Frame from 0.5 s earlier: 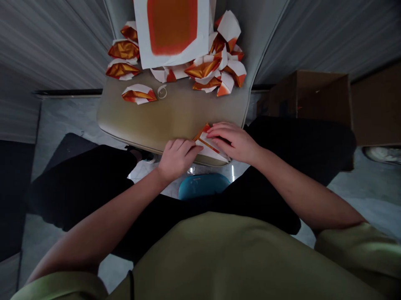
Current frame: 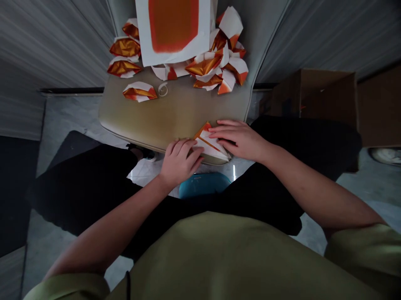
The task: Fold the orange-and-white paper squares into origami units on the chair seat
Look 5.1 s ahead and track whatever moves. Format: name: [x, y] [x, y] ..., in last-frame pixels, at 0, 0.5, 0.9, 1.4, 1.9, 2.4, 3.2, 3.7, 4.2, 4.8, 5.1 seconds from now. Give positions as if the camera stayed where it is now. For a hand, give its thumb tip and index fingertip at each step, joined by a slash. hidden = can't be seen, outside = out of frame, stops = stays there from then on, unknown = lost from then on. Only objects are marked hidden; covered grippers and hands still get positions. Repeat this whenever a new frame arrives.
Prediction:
left hand: [200, 158]/[203, 150] [199, 152]/[196, 144] [208, 153]/[197, 143] [209, 154]/[199, 141] [210, 157]/[207, 148] [207, 157]/[207, 148] [198, 151]/[200, 148] [200, 150]/[201, 143] [205, 154]/[200, 150] [202, 155]/[196, 147] [201, 154]/[196, 147]
right hand: [220, 140]/[207, 137] [216, 151]/[207, 139] [218, 154]/[206, 138] [218, 156]/[205, 138] [214, 156]/[205, 139] [213, 156]/[205, 139] [212, 154]/[210, 145] [212, 156]/[210, 146] [211, 155]/[210, 146] [214, 149]/[208, 142] [212, 145]/[209, 143]

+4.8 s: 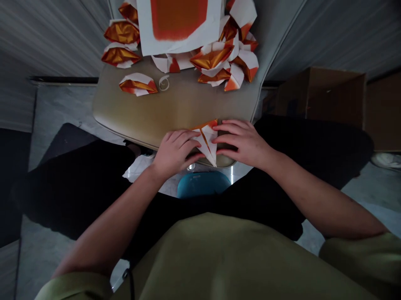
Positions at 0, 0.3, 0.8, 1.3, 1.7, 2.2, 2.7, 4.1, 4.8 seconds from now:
orange-and-white folded origami paper: [207, 140] [206, 140] [207, 141] [205, 137] [206, 136] [206, 138] [204, 136] [200, 122] [197, 121]
left hand: [204, 156]/[198, 147] [203, 156]/[198, 147] [201, 144]/[198, 144] [195, 135]/[193, 126] [196, 134]/[195, 128] [198, 138]/[201, 127] [197, 139]/[184, 119] [202, 138]/[202, 125] [199, 132]/[199, 133]
right hand: [217, 150]/[211, 143] [216, 146]/[212, 144] [213, 140]/[213, 139] [209, 128]/[210, 126] [208, 132]/[208, 123] [210, 131]/[210, 119] [209, 133]/[210, 121] [210, 129]/[202, 129] [213, 124]/[204, 123]

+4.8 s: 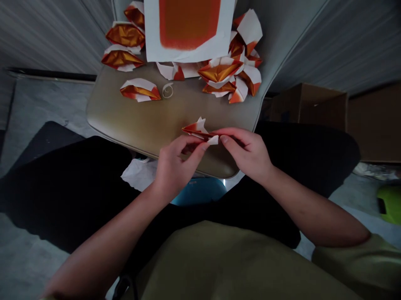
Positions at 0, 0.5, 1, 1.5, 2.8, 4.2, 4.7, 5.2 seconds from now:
orange-and-white folded origami paper: [204, 133] [201, 131] [200, 126] [200, 123] [206, 121] [210, 136] [209, 136] [204, 139]
left hand: [206, 144]/[205, 145] [207, 143]/[205, 147] [211, 140]/[209, 142] [210, 136]/[211, 141] [211, 143]/[214, 138] [207, 144]/[206, 132] [208, 140]/[206, 130] [203, 145]/[199, 141]
right hand: [220, 137]/[211, 134] [220, 132]/[209, 129] [218, 133]/[207, 130] [218, 131]/[207, 127] [215, 128]/[215, 121] [220, 129]/[213, 132] [209, 140]/[205, 130] [206, 147]/[199, 136]

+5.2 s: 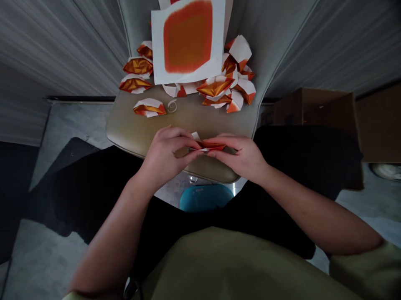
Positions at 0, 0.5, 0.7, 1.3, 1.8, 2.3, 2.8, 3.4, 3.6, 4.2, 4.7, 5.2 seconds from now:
orange-and-white folded origami paper: [204, 146] [203, 140] [208, 138] [205, 139] [209, 138] [213, 144] [213, 148] [207, 133] [209, 131] [214, 129] [214, 177] [202, 156]
left hand: [203, 151]/[200, 148] [206, 145]/[193, 121] [204, 138]/[196, 129] [200, 132]/[195, 136] [206, 138]/[200, 142] [206, 137]/[201, 145] [207, 143]/[205, 150] [201, 151]/[207, 143] [211, 156]/[216, 150] [221, 161]/[220, 149] [218, 165]/[216, 161] unknown
right hand: [206, 153]/[199, 143] [212, 143]/[208, 135] [213, 139]/[211, 130] [205, 137]/[204, 135] [206, 136]/[205, 132] [209, 138]/[208, 136] [211, 134]/[210, 144] [222, 128]/[213, 137] [230, 138]/[205, 146] [218, 132]/[211, 138] [209, 174]/[221, 181] [210, 155]/[205, 153]

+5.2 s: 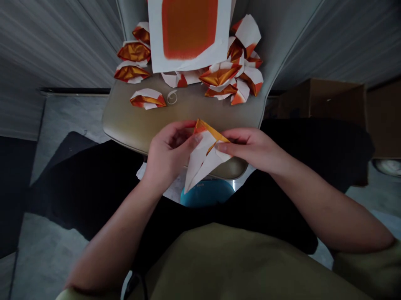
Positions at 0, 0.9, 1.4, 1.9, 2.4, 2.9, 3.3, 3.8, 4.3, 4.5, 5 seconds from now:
orange-and-white folded origami paper: [206, 151] [214, 150] [216, 145] [213, 145] [213, 147] [213, 154] [215, 154] [220, 153] [223, 156] [213, 134] [217, 132]
right hand: [214, 150]/[209, 148] [218, 149]/[207, 143] [222, 148]/[210, 132] [222, 146]/[209, 129] [220, 149]/[207, 136] [223, 153]/[204, 143] [232, 155]/[205, 143] [232, 153]/[206, 139] [228, 151]/[216, 125] [226, 141]/[216, 118] [218, 139]/[209, 136]

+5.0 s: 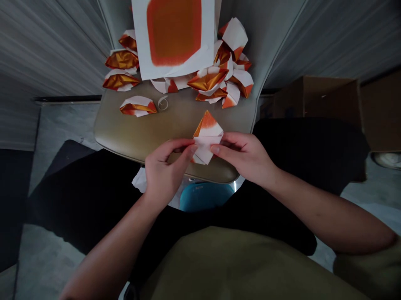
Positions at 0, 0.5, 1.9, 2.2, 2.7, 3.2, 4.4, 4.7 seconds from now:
orange-and-white folded origami paper: [206, 138] [207, 133] [207, 138] [205, 143] [199, 137] [197, 133] [202, 131] [204, 131]
left hand: [195, 146]/[193, 144] [199, 143]/[192, 137] [201, 141]/[197, 137] [200, 143]/[197, 140] [193, 134]/[190, 137] [191, 130]/[188, 134] [199, 142]/[207, 141] [198, 145]/[205, 136]
right hand: [206, 147]/[199, 143] [204, 145]/[199, 141] [207, 136]/[209, 146] [202, 142]/[214, 150] [194, 146]/[203, 155] [188, 153]/[197, 160] [192, 139]/[203, 144] [201, 140]/[201, 142]

